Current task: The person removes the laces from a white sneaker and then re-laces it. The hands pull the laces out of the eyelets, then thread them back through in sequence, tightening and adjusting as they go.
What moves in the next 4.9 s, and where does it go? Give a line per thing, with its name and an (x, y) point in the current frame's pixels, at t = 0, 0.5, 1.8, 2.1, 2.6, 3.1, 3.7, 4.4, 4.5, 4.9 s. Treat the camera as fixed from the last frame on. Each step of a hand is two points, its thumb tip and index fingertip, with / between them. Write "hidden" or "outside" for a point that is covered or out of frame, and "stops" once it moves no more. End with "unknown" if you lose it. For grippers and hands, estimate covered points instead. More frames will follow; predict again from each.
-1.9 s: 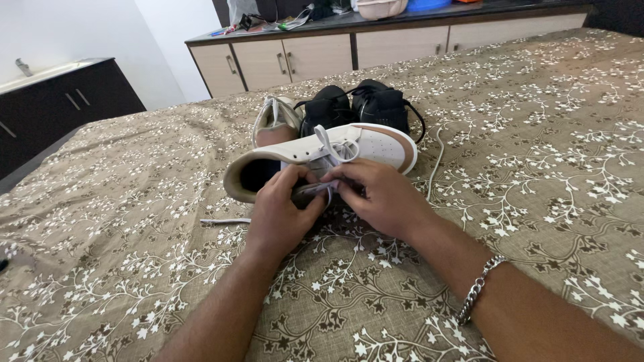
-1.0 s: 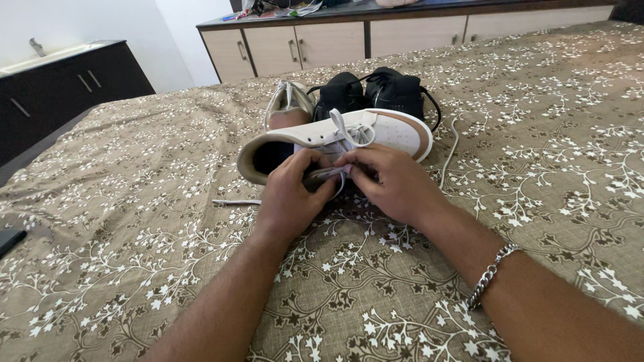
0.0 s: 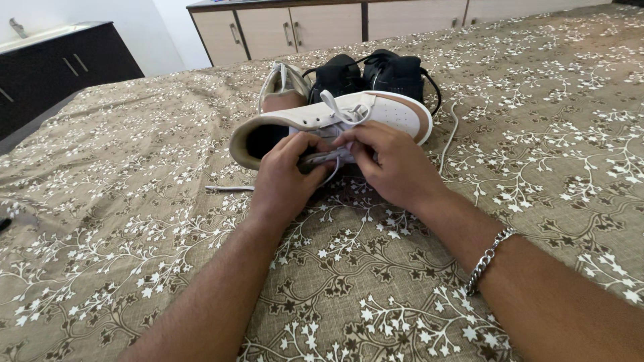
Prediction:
white shoelace: (345, 119) (340, 121) (345, 129) (348, 129) (362, 132) (395, 127) (410, 121) (345, 129) (345, 127) (348, 133)
left hand: (330, 166)/(317, 146) (328, 166)/(317, 147) (326, 166)/(313, 147) (326, 165)/(313, 147) (328, 165)/(314, 144) (336, 166)/(317, 150) (335, 175)/(318, 149) (330, 172)/(316, 147) (331, 172)/(317, 147) (345, 182)/(319, 153)
right hand: (353, 147)/(342, 143) (351, 150)/(341, 142) (360, 140)/(357, 126) (364, 140)/(354, 134) (408, 115)/(400, 124) (479, 93)/(481, 89) (554, 91)/(557, 78) (347, 156)/(349, 137) (346, 159)/(344, 139) (366, 140)/(360, 130)

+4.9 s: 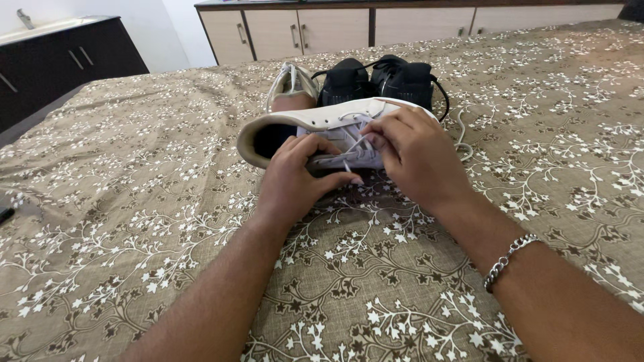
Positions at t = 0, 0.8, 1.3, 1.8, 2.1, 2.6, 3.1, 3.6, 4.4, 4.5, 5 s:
white shoelace: (359, 136) (387, 136) (364, 130) (355, 119) (354, 118) (354, 119) (353, 120) (350, 121) (345, 128) stops
left hand: (354, 184)/(329, 154) (344, 163)/(328, 155) (324, 140)/(319, 135) (326, 150)/(324, 126) (326, 147)/(323, 127) (326, 146)/(319, 131) stops
right hand: (377, 143)/(372, 133) (466, 84)/(473, 77) (385, 129)/(392, 124) (342, 161)/(343, 135) (340, 166)/(342, 138) (340, 158)/(336, 131) (340, 156)/(339, 131) (342, 149)/(343, 138) (341, 162)/(348, 141) (339, 156)/(350, 136) (341, 148)/(345, 134)

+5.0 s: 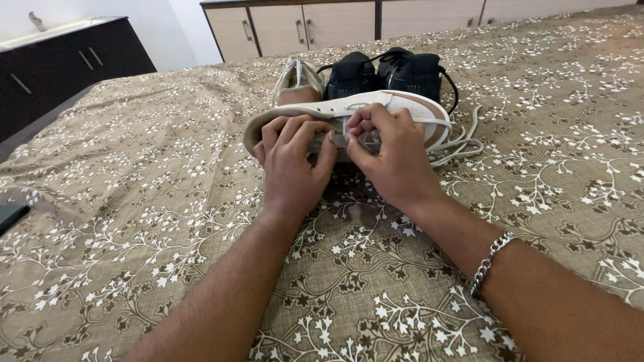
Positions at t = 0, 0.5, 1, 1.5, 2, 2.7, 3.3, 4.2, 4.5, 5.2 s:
white shoelace: (348, 124) (346, 132) (363, 138) (361, 135) (361, 141) (358, 125) (353, 155) (338, 150) (348, 153) (356, 151)
left hand: (331, 142)/(325, 130) (333, 143)/(326, 128) (352, 156)/(353, 134) (343, 141)/(346, 132) (347, 156)/(356, 144) (347, 156)/(334, 130) (343, 147)/(349, 129) (326, 136)/(338, 108) (332, 160)/(357, 116) (330, 160)/(317, 141)
right hand: (348, 142)/(352, 128) (347, 165)/(349, 143) (372, 117)/(364, 115) (363, 122)/(367, 116) (355, 127)/(357, 127) (355, 171)/(351, 153) (362, 127)/(365, 134) (364, 137)/(354, 131) (372, 116)/(359, 140) (351, 135)/(351, 137)

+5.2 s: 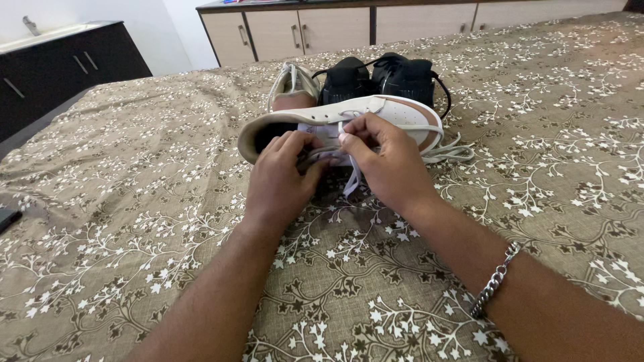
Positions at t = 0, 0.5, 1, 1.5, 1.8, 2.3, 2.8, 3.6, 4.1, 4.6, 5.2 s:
white shoelace: (351, 156) (348, 134) (340, 159) (341, 159) (340, 161) (354, 185) (338, 177) (350, 183) (338, 190) (337, 192) (358, 181)
left hand: (326, 164)/(312, 146) (326, 158)/(315, 149) (337, 166)/(323, 145) (336, 170)/(324, 145) (339, 166)/(324, 146) (329, 163)/(320, 151) (328, 166)/(316, 151) (331, 169)/(318, 150) (322, 149)/(329, 138) (325, 146)/(334, 140) (334, 164)/(317, 144)
right hand: (346, 140)/(347, 142) (335, 182)/(344, 177) (344, 139)/(355, 135) (344, 138)/(350, 139) (341, 136)/(352, 144) (347, 151)/(355, 151) (337, 141)/(349, 141) (329, 179)/(342, 187) (342, 135)/(350, 136) (350, 129)/(338, 127) (350, 135)/(345, 163)

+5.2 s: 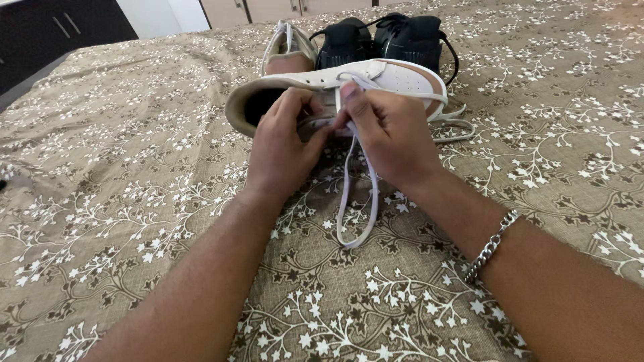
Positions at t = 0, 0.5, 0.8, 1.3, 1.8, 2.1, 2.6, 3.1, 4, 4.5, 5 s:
white shoelace: (355, 146) (348, 170) (351, 156) (357, 148) (364, 140) (406, 146) (367, 103) (344, 135) (358, 132) (357, 129) (358, 135)
left hand: (329, 128)/(311, 106) (329, 125)/(336, 104) (325, 126)/(330, 110) (346, 147)/(344, 132) (343, 122)/(344, 106) (357, 131)/(337, 102) (343, 136)/(343, 100) (330, 129)/(339, 115) (348, 140)/(341, 113) (334, 139)/(333, 108) (340, 136)/(325, 106)
right hand: (347, 94)/(341, 127) (325, 126)/(350, 158) (340, 99)/(339, 107) (351, 91)/(338, 104) (371, 78)/(336, 98) (469, 20)/(425, 36) (387, 70)/(388, 70) (350, 106)/(352, 102) (367, 112)/(348, 96) (365, 123)/(352, 108) (351, 113)/(356, 104)

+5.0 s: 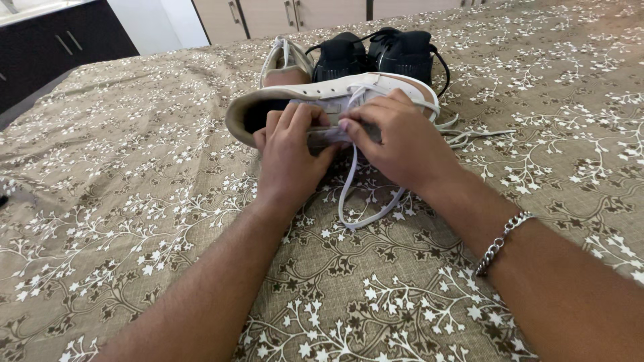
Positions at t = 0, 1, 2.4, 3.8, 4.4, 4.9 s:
white shoelace: (354, 146) (353, 146) (354, 137) (356, 133) (327, 125) (353, 134)
left hand: (338, 148)/(322, 119) (341, 148)/(329, 136) (344, 155)/(333, 122) (369, 148)/(353, 129) (205, 87)/(227, 99) (307, 126)/(295, 123)
right hand: (347, 126)/(352, 116) (343, 123)/(350, 118) (355, 124)/(363, 114) (368, 111)/(371, 103) (371, 106)/(373, 106) (363, 122)/(364, 111)

